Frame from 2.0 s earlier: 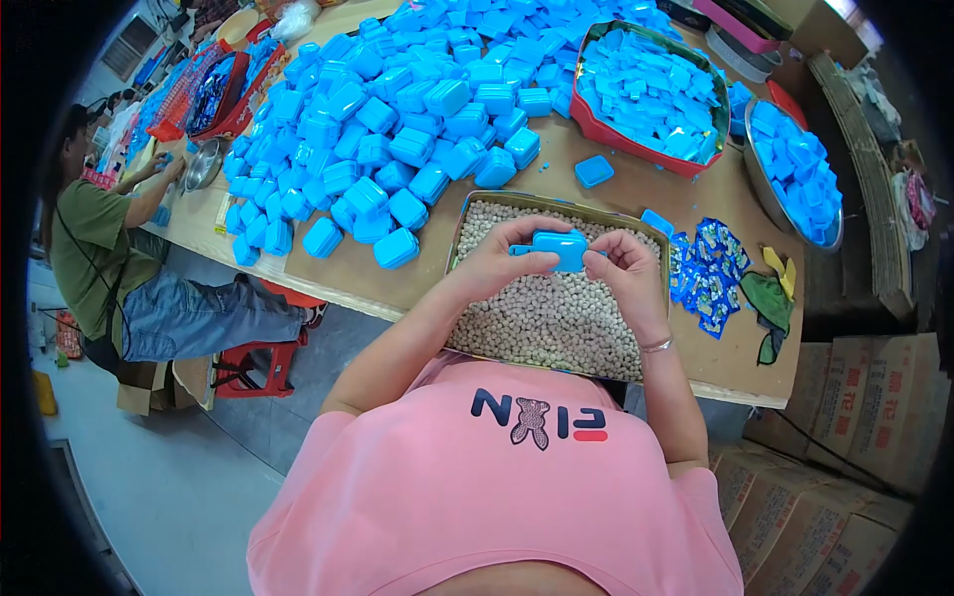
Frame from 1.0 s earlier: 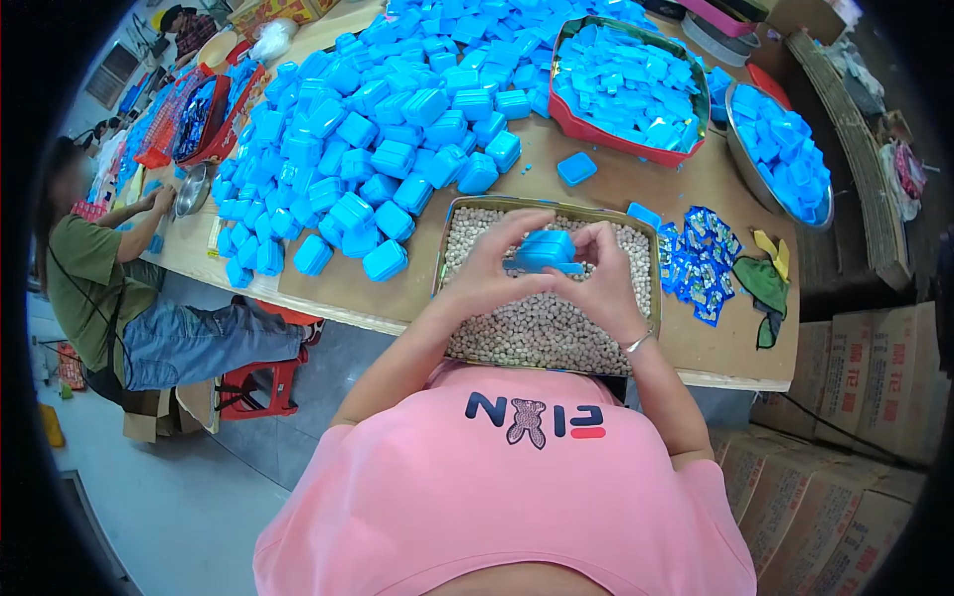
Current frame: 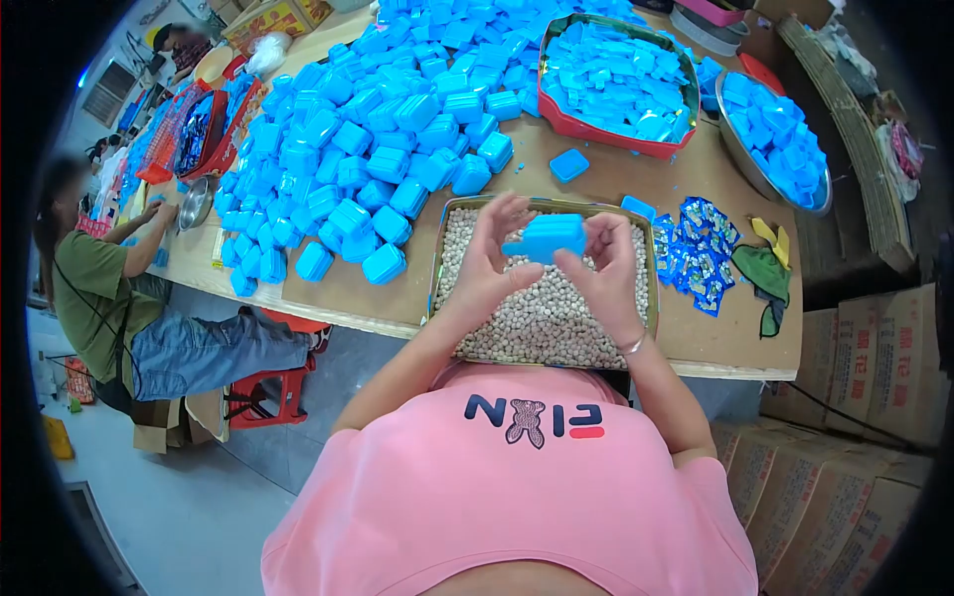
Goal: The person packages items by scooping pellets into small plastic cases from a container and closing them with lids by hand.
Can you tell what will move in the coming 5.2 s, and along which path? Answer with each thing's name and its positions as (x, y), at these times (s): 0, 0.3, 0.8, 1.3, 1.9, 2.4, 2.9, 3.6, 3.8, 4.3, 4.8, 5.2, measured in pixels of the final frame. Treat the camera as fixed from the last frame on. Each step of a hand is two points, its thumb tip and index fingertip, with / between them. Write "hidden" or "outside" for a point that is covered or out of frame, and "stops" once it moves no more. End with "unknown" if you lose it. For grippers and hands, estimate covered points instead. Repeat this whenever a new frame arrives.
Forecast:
blue plastic suitcase-shaped case: (553, 237) (520, 242) (533, 263) (524, 276) (529, 282) (377, 124) hidden hidden hidden hidden hidden hidden
shallow blue plastic case insert: (568, 165) (568, 165) (568, 165) (568, 165) (568, 165) (552, 156) (707, 243) (697, 269) stops
blue plastic case shell: (638, 209) (638, 209) (638, 209) (638, 209) (638, 209) (638, 209) (638, 209) (534, 197) (475, 249) (512, 295) (530, 305) (538, 301)
left hand: (540, 249)/(524, 204) (521, 238)/(518, 218) (542, 274)/(548, 228) (538, 282)/(549, 241) (548, 289)/(551, 251) (390, 118)/(367, 103) (573, 194)/(575, 177) (546, 193)/(552, 196) (470, 248)/(483, 232) (499, 297)/(519, 275) (509, 290)/(532, 281) (520, 283)/(545, 278)
right hand: (554, 257)/(585, 224) (555, 252)/(572, 209) (555, 264)/(546, 250) (549, 273)/(551, 265) (551, 280)/(557, 272) (570, 174)/(571, 170) (709, 262)/(716, 260) (621, 296)/(621, 290) (549, 322)/(548, 296) (566, 334)/(561, 324) (576, 320)/(572, 300) (584, 330)/(579, 322)

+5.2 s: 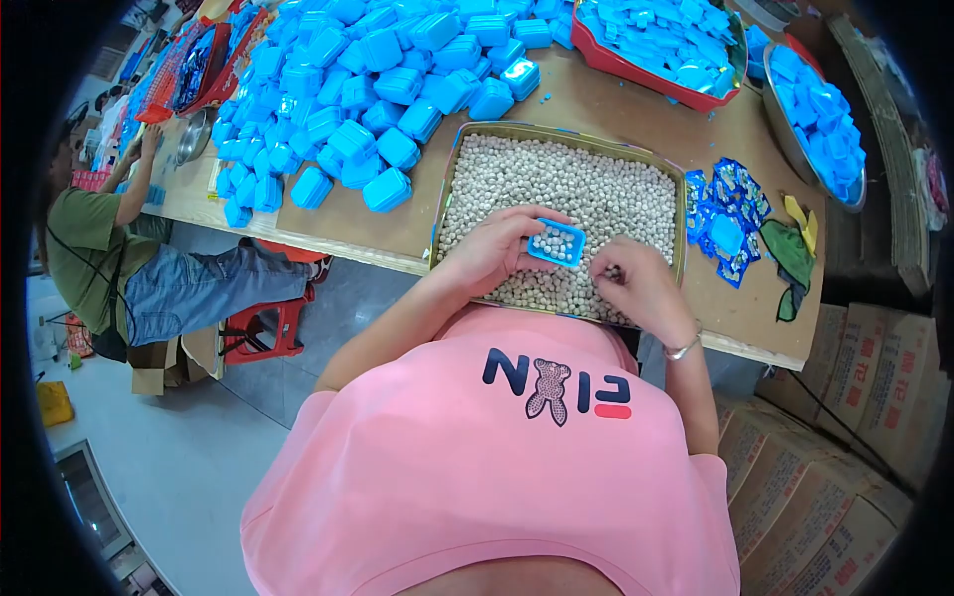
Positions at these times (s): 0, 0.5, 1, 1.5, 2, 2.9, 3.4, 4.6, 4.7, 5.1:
shallow blue plastic case insert: (726, 234) (726, 234) (726, 234) (726, 234) (701, 218) (631, 178) (597, 187) (582, 180) stops
blue plastic case shell: (556, 243) (564, 248) (563, 248) (578, 231) (565, 167) (589, 181) stops
small blue printed packet: hidden hidden hidden hidden hidden hidden hidden (695, 192) (695, 191) (721, 198)
left hand: (539, 221)/(566, 218) (551, 227)/(574, 225) (559, 235)/(574, 227) (581, 232)/(591, 210) (570, 169)/(574, 156) (586, 206)/(598, 164) (589, 211)/(606, 170) (575, 180)/(590, 162) (576, 180)/(590, 162) (583, 185)/(594, 165)
right hand: (603, 281)/(599, 272) (621, 256)/(620, 246) (590, 244)/(584, 232) (616, 258)/(616, 247) (713, 202)/(708, 194) (630, 208)/(639, 162) (606, 215)/(602, 165) (679, 214)/(688, 204) (682, 208)/(693, 200) (722, 204)/(725, 199)

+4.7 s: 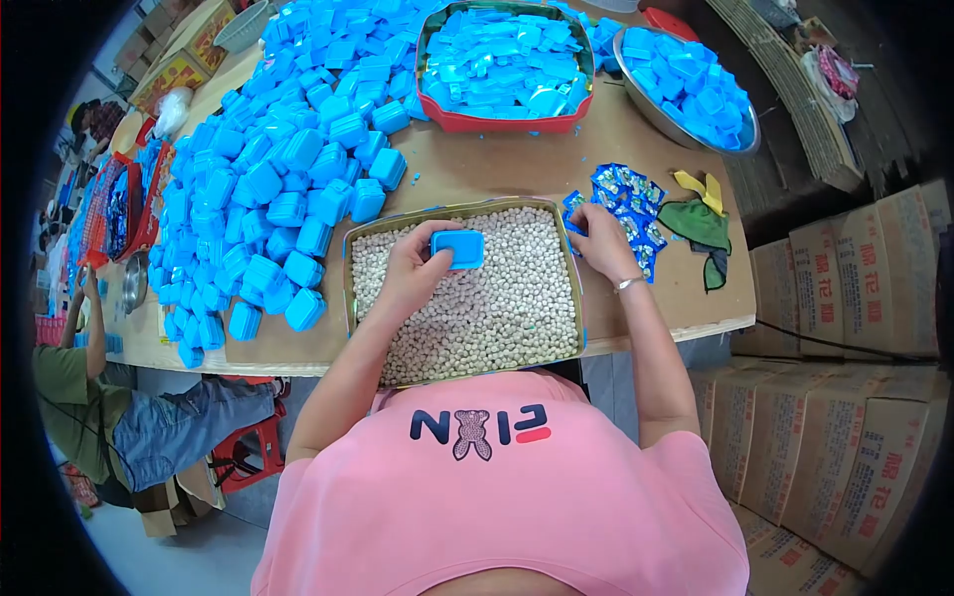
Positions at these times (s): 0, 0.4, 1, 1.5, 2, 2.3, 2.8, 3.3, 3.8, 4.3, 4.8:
shallow blue plastic case insert: (458, 249) (461, 251) (460, 257) (451, 254) (457, 249) (436, 239) (444, 245) (438, 242) (455, 245) hidden hidden
blue plastic case shell: (458, 252) (461, 254) (460, 261) (451, 256) (457, 253) (436, 241) (443, 248) (438, 245) (455, 248) (459, 265) (455, 267)
small blue printed packet: (575, 212) (591, 213) (465, 261) (454, 256) hidden hidden hidden hidden hidden hidden hidden
small blue printed packet: hidden hidden hidden (582, 216) (460, 244) (438, 237) (445, 244) (438, 242) (456, 246) hidden hidden
blue plastic lid with handle: hidden hidden hidden hidden hidden (458, 89) (483, 119) (495, 246) (505, 258) (456, 261) (452, 263)
left hand: (451, 253)/(460, 230) (457, 256)/(464, 233) (459, 254)/(471, 238) (454, 255)/(459, 233) (434, 229)/(461, 226) (445, 237)/(443, 223) (440, 234)/(451, 223) (441, 246)/(448, 225) (460, 277)/(460, 229) (467, 288)/(470, 245) (469, 292)/(471, 249)
right hand: (568, 233)/(577, 220) (593, 220)/(595, 213) (577, 211)/(590, 200) (582, 218)/(592, 208) (461, 242)/(470, 227) (444, 86)/(457, 83) (492, 126)/(495, 115) (505, 258)/(502, 241) (504, 267)/(504, 248) (479, 282)/(464, 260) (469, 288)/(457, 265)

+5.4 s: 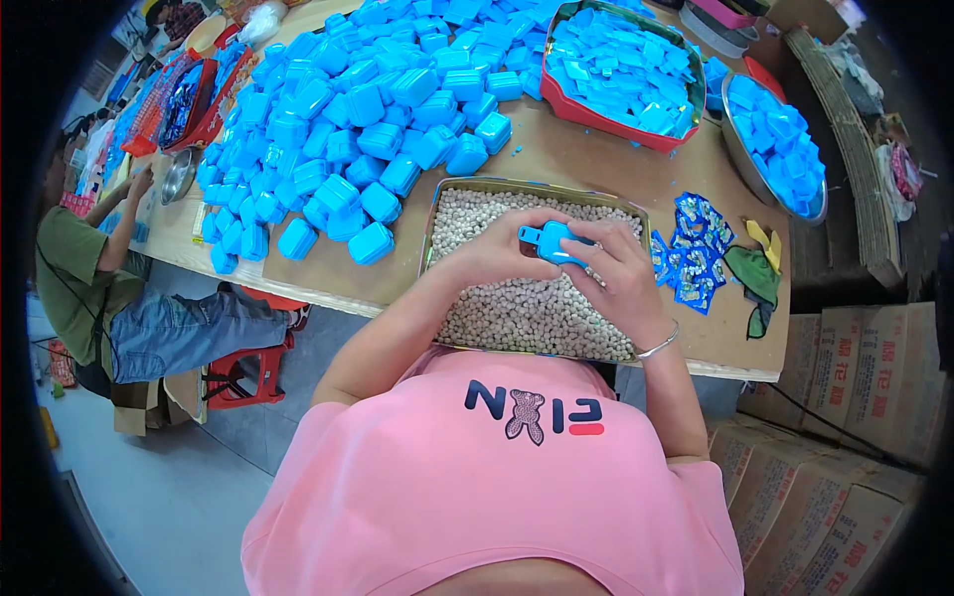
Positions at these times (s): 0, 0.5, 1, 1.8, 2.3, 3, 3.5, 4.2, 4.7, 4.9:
blue plastic case shell: (560, 246) (568, 236) (556, 230) (560, 209) (568, 262) (557, 244) (449, 153) hidden hidden hidden
blue plastic lid with handle: (559, 241) (569, 232) (556, 227) (560, 206) (568, 259) (558, 241) (448, 151) hidden hidden hidden
blue plastic case shell: hidden hidden hidden hidden hidden hidden hidden (625, 162) (461, 243) (472, 277)
left hand: (560, 273)/(573, 231) (563, 251)/(576, 208) (567, 258)/(571, 212) (557, 230)/(549, 189) (577, 263)/(585, 231) (573, 251)/(573, 210) (466, 148)/(443, 129) (470, 98)/(457, 72) (463, 226)/(472, 215) (466, 264)/(479, 255)
right hand: (572, 268)/(570, 243) (576, 249)/(586, 212) (558, 253)/(574, 215) (588, 231)/(609, 208) (591, 238)/(588, 225) (687, 183)/(701, 166) (771, 171)/(782, 170) (637, 185)/(643, 180) (539, 298)/(543, 268) (546, 317)/(542, 297)

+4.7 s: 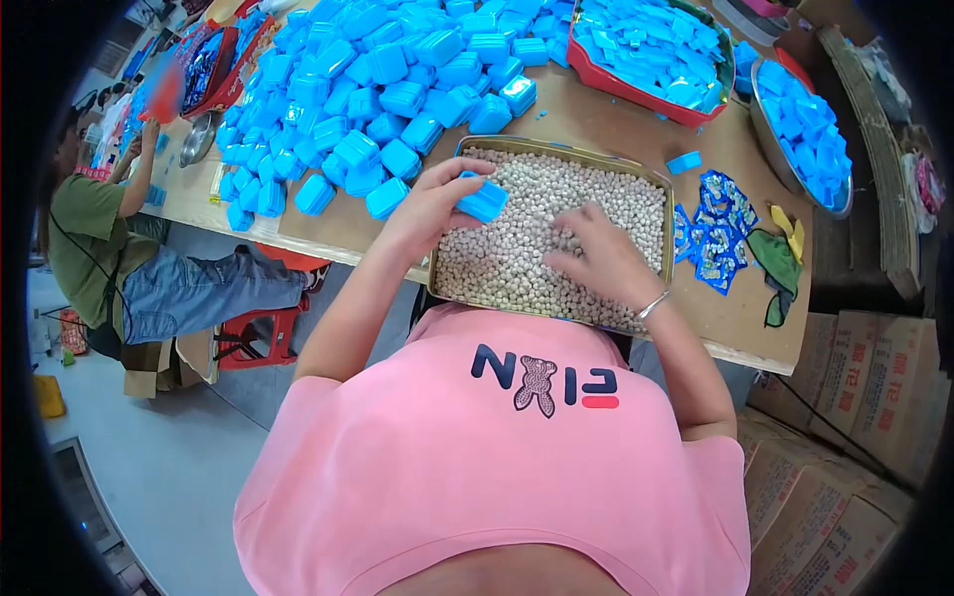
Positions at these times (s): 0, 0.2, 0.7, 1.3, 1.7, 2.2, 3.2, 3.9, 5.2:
blue plastic case shell: (480, 198) (489, 233) (536, 253) (546, 256) (556, 195) (546, 185) (541, 183) (556, 187) (565, 194)
shallow blue plastic case insert: hidden hidden hidden hidden hidden hidden hidden (596, 124) (568, 187)
left hand: (483, 181)/(493, 171) (484, 218)/(498, 212) (522, 224)/(545, 228) (529, 224)/(551, 229) (558, 189)/(563, 178) (558, 180)/(557, 172) (554, 180)/(552, 167) (556, 215)/(566, 174) (555, 201)/(571, 180)
right hand: (558, 259)/(563, 230) (563, 280)/(561, 259) (584, 254)/(575, 232) (583, 245)/(566, 231) (661, 215)/(658, 203) (609, 59)/(607, 53) (574, 88)/(571, 78) (611, 129)/(605, 124) (568, 222)/(564, 211)

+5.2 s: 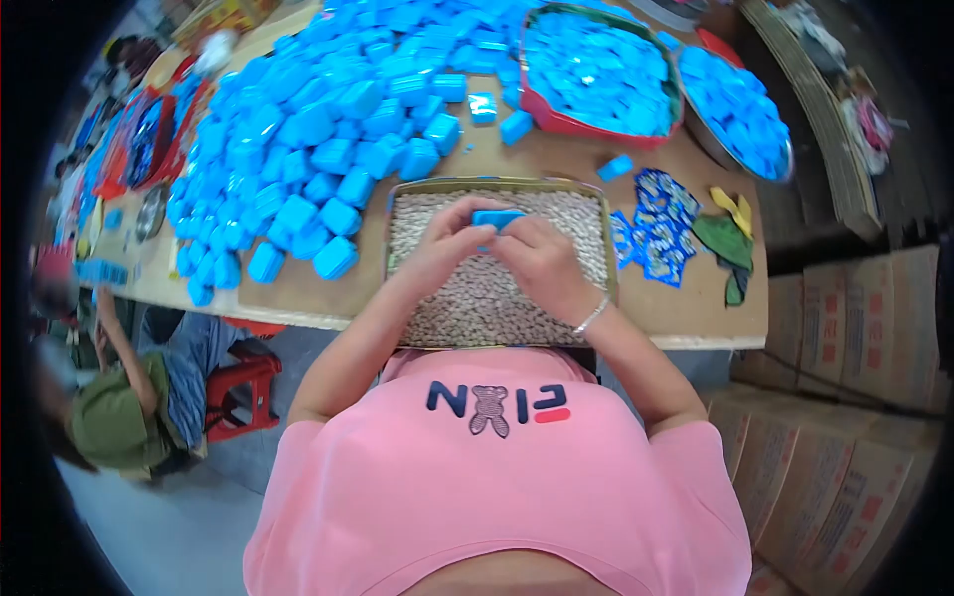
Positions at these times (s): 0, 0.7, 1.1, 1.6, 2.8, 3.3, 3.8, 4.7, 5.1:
blue plastic case shell: (496, 228) (484, 232) (485, 244) (498, 243) (497, 237) (474, 233) (464, 227) (480, 221) (488, 236)
shallow blue plastic case insert: (498, 221) (485, 230) (486, 241) (498, 241) (497, 234) (474, 231) (464, 225) (479, 219) hidden
small blue printed packet: hidden (620, 230) (618, 237) (617, 217) (499, 238) (476, 229) (467, 225) (481, 220) hidden
blue plastic lid with handle: hidden hidden hidden hidden hidden hidden (618, 132) (534, 240) (482, 232)
left hand: (488, 237)/(501, 212) (473, 224)/(490, 210) (475, 233)/(490, 219) (489, 233)/(502, 218) (485, 240)/(499, 217) (487, 235)/(487, 213) (478, 227)/(478, 209) (489, 247)/(485, 200) (498, 258)/(495, 217)
right hand: (504, 255)/(497, 245) (622, 240)/(630, 227) (623, 233)/(621, 229) (627, 217)/(629, 206) (525, 260)/(512, 248) (615, 96)/(607, 85) (608, 133)/(616, 129) (536, 251)/(546, 233) (511, 258)/(500, 235)

